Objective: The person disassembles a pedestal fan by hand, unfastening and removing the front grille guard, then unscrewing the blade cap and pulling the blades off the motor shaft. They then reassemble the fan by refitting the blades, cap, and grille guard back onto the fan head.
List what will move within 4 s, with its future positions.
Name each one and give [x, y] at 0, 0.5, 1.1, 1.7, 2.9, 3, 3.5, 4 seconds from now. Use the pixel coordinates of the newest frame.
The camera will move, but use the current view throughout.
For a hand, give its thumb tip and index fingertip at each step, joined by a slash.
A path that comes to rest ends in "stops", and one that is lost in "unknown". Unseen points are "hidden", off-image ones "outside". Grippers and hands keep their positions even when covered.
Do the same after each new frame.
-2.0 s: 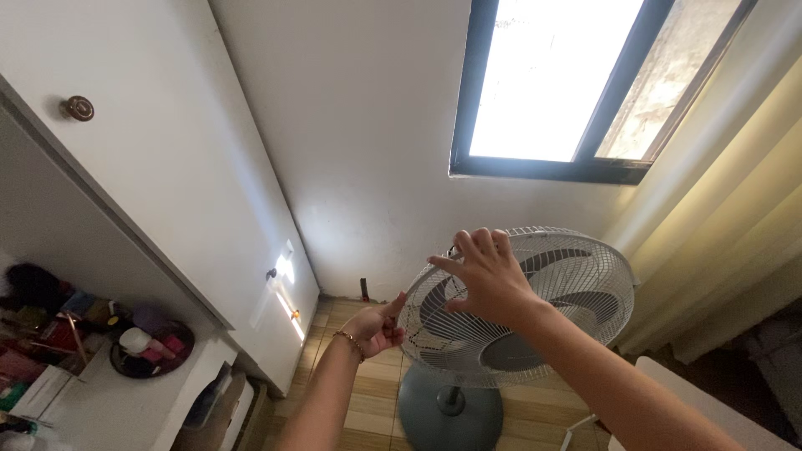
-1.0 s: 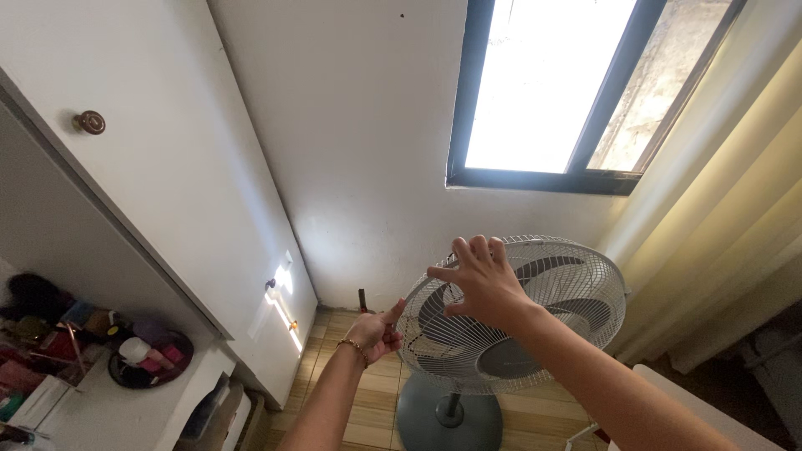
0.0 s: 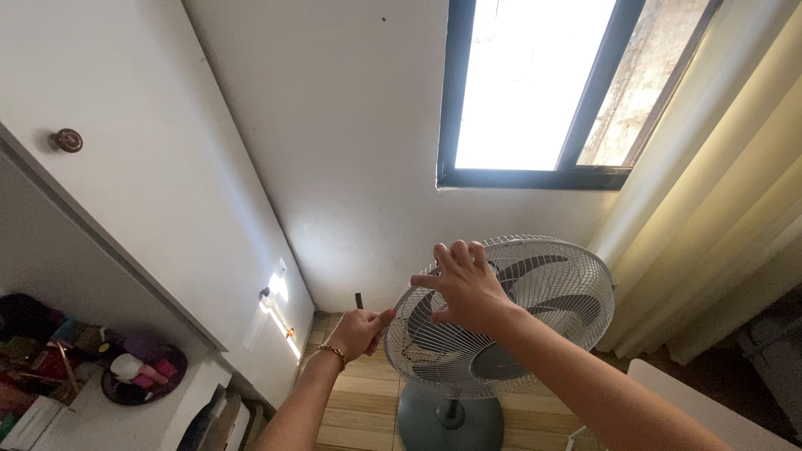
round wire front fan grille: [501, 333] [497, 331] [491, 330] [480, 347] [455, 321] [456, 320] [466, 308] [458, 314]
grey pedestal fan: [491, 321] [487, 319] [483, 317] [477, 334] [463, 329] [464, 329] [469, 324] [467, 330]
left hand: [408, 301]/[383, 338] [408, 300]/[385, 335] [401, 295]/[390, 324] [370, 319]/[369, 325] [525, 393]/[508, 369] [518, 390]/[507, 365] [505, 380]/[501, 351] [496, 374]/[504, 354]
right hand: [434, 327]/[414, 282] [436, 327]/[417, 281] [427, 325]/[406, 275] [496, 310]/[494, 297] [537, 353]/[514, 362] [539, 350]/[518, 360] [532, 345]/[519, 369] [524, 349]/[515, 373]

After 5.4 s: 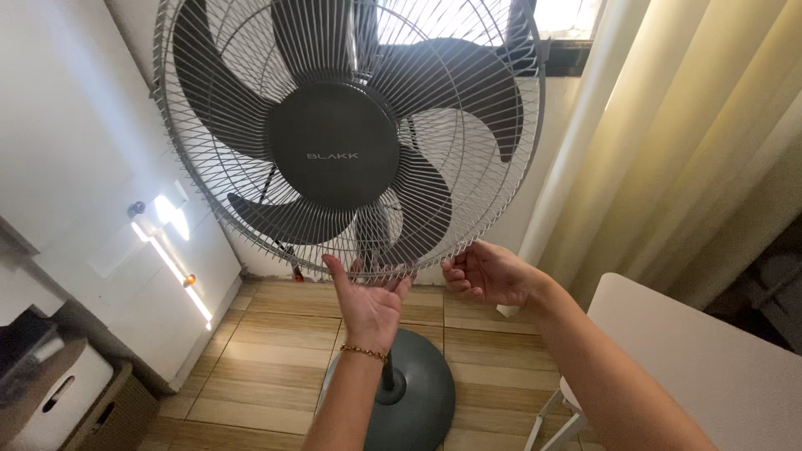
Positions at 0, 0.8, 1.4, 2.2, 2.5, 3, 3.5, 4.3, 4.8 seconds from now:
round wire front fan grille: [333, 148] [348, 137] [342, 137] [362, 140] [368, 142] [368, 139] [368, 131] [362, 131] [355, 125]
grey pedestal fan: [348, 175] [359, 166] [355, 165] [365, 169] [367, 175] [359, 172] [358, 164] [351, 153] [345, 148]
left hand: [321, 250]/[362, 266] [324, 247]/[366, 246] [321, 246]/[372, 238] [326, 235]/[376, 239] [258, 239]/[295, 241] [225, 208]/[285, 247] [257, 218]/[269, 249] [247, 234]/[255, 256] [248, 241]/[258, 239]
right hand: [451, 243]/[440, 266] [458, 239]/[442, 260] [456, 238]/[449, 264] [451, 239]/[441, 233] [422, 228]/[459, 241] [414, 223]/[452, 226] [409, 220]/[450, 232] [404, 218]/[440, 232] [395, 216]/[433, 227]

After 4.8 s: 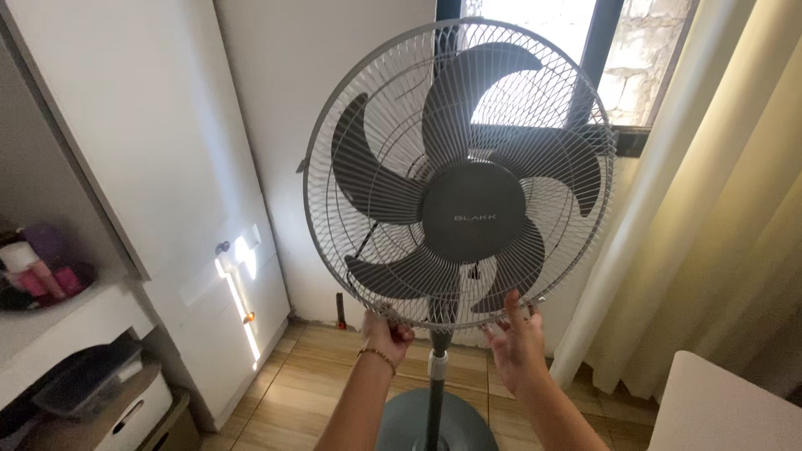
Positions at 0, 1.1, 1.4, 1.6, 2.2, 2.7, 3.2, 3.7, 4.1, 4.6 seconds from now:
round wire front fan grille: [474, 210] [459, 209] [455, 208] [452, 207] [457, 211] [460, 212] [466, 211] [474, 207] [481, 205] [481, 208]
grey pedestal fan: [464, 228] [451, 219] [447, 218] [444, 219] [448, 221] [449, 222] [454, 219] [460, 218] stops
left hand: [376, 299]/[391, 300] [339, 272]/[371, 297] [333, 274]/[366, 287] [331, 273]/[363, 288] [365, 294]/[378, 304] [381, 306]/[376, 310] [372, 293]/[385, 308] [373, 284]/[392, 304] [374, 289]/[392, 309] [375, 293]/[389, 315]
right hand: [510, 289]/[526, 298] [498, 288]/[514, 305] [496, 289]/[506, 304] [496, 292]/[503, 302] [503, 291]/[525, 302] [506, 288]/[532, 285] [553, 272]/[539, 264] [568, 265]/[547, 257] [560, 263]/[540, 257] [558, 267]/[538, 258]

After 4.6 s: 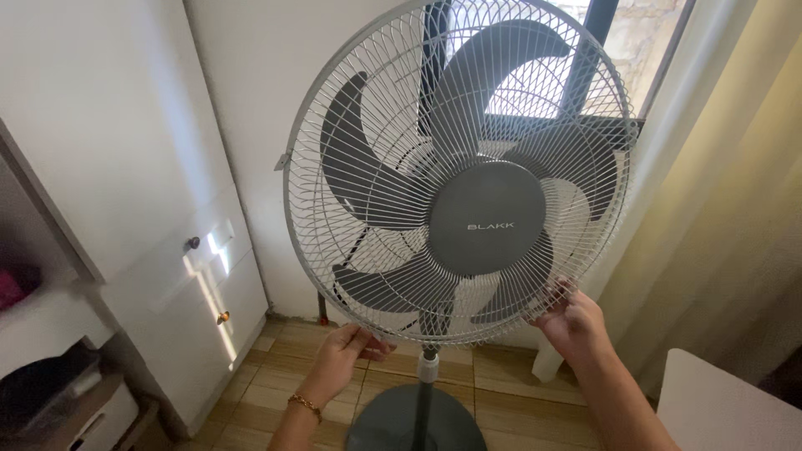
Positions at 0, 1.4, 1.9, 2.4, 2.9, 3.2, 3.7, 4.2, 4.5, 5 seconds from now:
round wire front fan grille: [487, 218] [451, 220] [434, 221] [461, 228] [464, 270] [459, 285] [450, 295] [446, 297] stops
grey pedestal fan: [470, 231] [445, 227] [434, 228] [454, 241] [453, 266] [451, 278] [444, 285] [439, 283] stops
left hand: [377, 313]/[392, 335] [320, 249]/[284, 243] [319, 228]/[273, 231] [324, 228]/[294, 237] [290, 251]/[295, 265] [280, 246]/[293, 262] [269, 258]/[273, 265] [260, 262]/[265, 269] [260, 254]/[261, 266] [261, 242]/[272, 271]
right hand: [565, 280]/[543, 268] [587, 234]/[578, 234] [558, 235]/[568, 236] [580, 224]/[585, 228] [618, 226]/[602, 231] [606, 220]/[582, 234] [589, 222]/[579, 244] [584, 220]/[578, 229] [582, 214]/[573, 224] [573, 217]/[580, 262]

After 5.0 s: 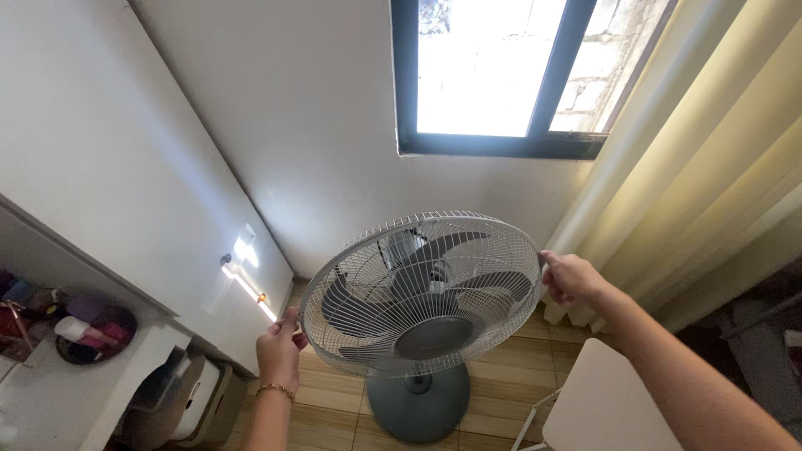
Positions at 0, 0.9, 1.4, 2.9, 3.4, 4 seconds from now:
round wire front fan grille: [430, 321] [431, 319] [430, 318] [401, 320] stops
left hand: [293, 295]/[304, 306] [300, 304]/[309, 326] [287, 307]/[304, 325] [453, 241]/[420, 229] stops
right hand: [538, 244]/[539, 280] [532, 236]/[527, 271] [537, 239]/[528, 249] [521, 272]/[524, 309] [520, 277]/[523, 312] [518, 280]/[527, 313]

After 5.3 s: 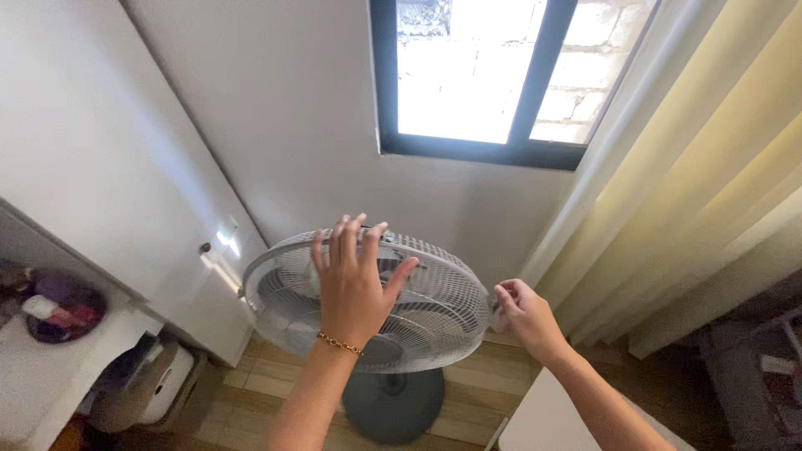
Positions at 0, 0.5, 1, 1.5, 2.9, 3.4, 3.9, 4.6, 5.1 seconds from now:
round wire front fan grille: [366, 326] [394, 319] [396, 324] [390, 328] outside outside outside outside outside
left hand: [417, 259]/[380, 227] [239, 302]/[240, 301] [270, 305]/[275, 310] [266, 307]/[272, 312] [377, 398]/[412, 394] outside/[553, 434] outside outside outside
right hand: [499, 287]/[497, 292] [513, 318]/[494, 310] [511, 324]/[501, 325] [507, 330]/[498, 328] outside outside outside outside outside

